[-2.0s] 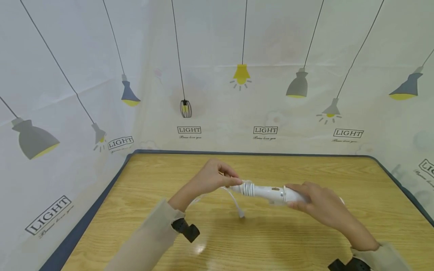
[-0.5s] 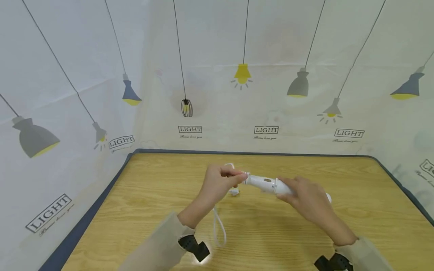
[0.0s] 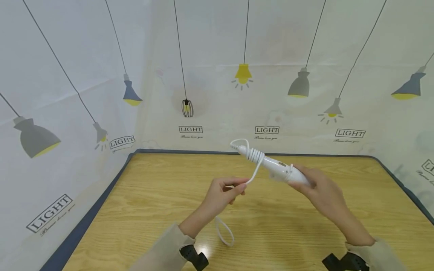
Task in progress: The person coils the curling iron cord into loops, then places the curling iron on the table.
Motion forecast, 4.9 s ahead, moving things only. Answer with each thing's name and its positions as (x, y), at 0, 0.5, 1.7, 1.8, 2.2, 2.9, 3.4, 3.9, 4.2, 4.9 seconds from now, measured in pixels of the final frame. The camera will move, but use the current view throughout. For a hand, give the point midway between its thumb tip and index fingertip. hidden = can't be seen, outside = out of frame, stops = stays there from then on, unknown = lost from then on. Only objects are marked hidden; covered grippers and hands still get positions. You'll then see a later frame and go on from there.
white curling iron with cord: (283, 171) (288, 168) (275, 190) (274, 194) (274, 219) (274, 217) (272, 197) (275, 179) (276, 175) (285, 163)
left hand: (247, 180) (247, 175) (233, 180) unknown
right hand: (288, 171) (297, 168) (282, 189) (280, 192) (280, 211) (278, 209) (274, 194) (278, 178) (280, 175) (293, 163)

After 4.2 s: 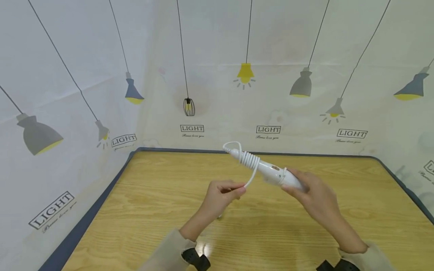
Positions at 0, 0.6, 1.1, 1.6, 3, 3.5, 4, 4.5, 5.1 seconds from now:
white curling iron with cord: (278, 175) (287, 163) (283, 169) (272, 201) (272, 204) (267, 200) (274, 180) (276, 169) (290, 158)
left hand: (245, 185) (239, 186) (234, 184) (229, 185) (240, 192) (245, 189) (245, 192) (247, 198) (237, 185)
right hand: (282, 175) (295, 163) (289, 171) (276, 197) (275, 201) (269, 197) (276, 180) (280, 170) (294, 160)

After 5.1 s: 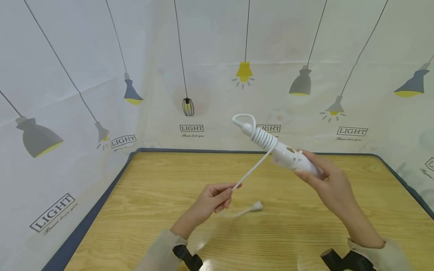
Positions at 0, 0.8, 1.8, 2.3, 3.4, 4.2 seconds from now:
white curling iron with cord: (290, 157) (273, 190) (268, 215) (271, 199) (273, 170) (285, 158)
left hand: (237, 184) (232, 172) (230, 176) (241, 180) (244, 184) (231, 180)
right hand: (294, 159) (278, 188) (270, 210) (273, 197) (277, 170) (289, 160)

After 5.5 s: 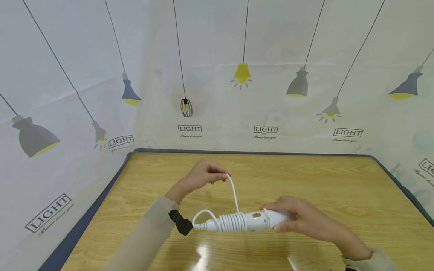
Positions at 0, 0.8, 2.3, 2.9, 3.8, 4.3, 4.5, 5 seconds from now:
white curling iron with cord: (262, 220) (259, 205) (268, 177) (276, 172) (264, 209) (261, 220) (261, 214) (258, 201)
left hand: (228, 174) (239, 179) (244, 180) (236, 178) (241, 185) (237, 189) (237, 187) (243, 184)
right hand: (266, 213) (262, 201) (274, 173) (281, 170) (270, 202) (266, 211) (265, 207) (260, 197)

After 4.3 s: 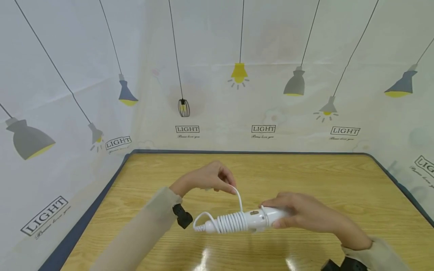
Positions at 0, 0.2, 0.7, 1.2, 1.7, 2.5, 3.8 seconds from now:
white curling iron with cord: (259, 219) (259, 214) (256, 200) (260, 180) (264, 173) (261, 201) hidden
left hand: (235, 188) (235, 186) (241, 184) (245, 176) (245, 183) (241, 199) unknown
right hand: (264, 210) (263, 206) (258, 196) (264, 180) (269, 172) (266, 196) unknown

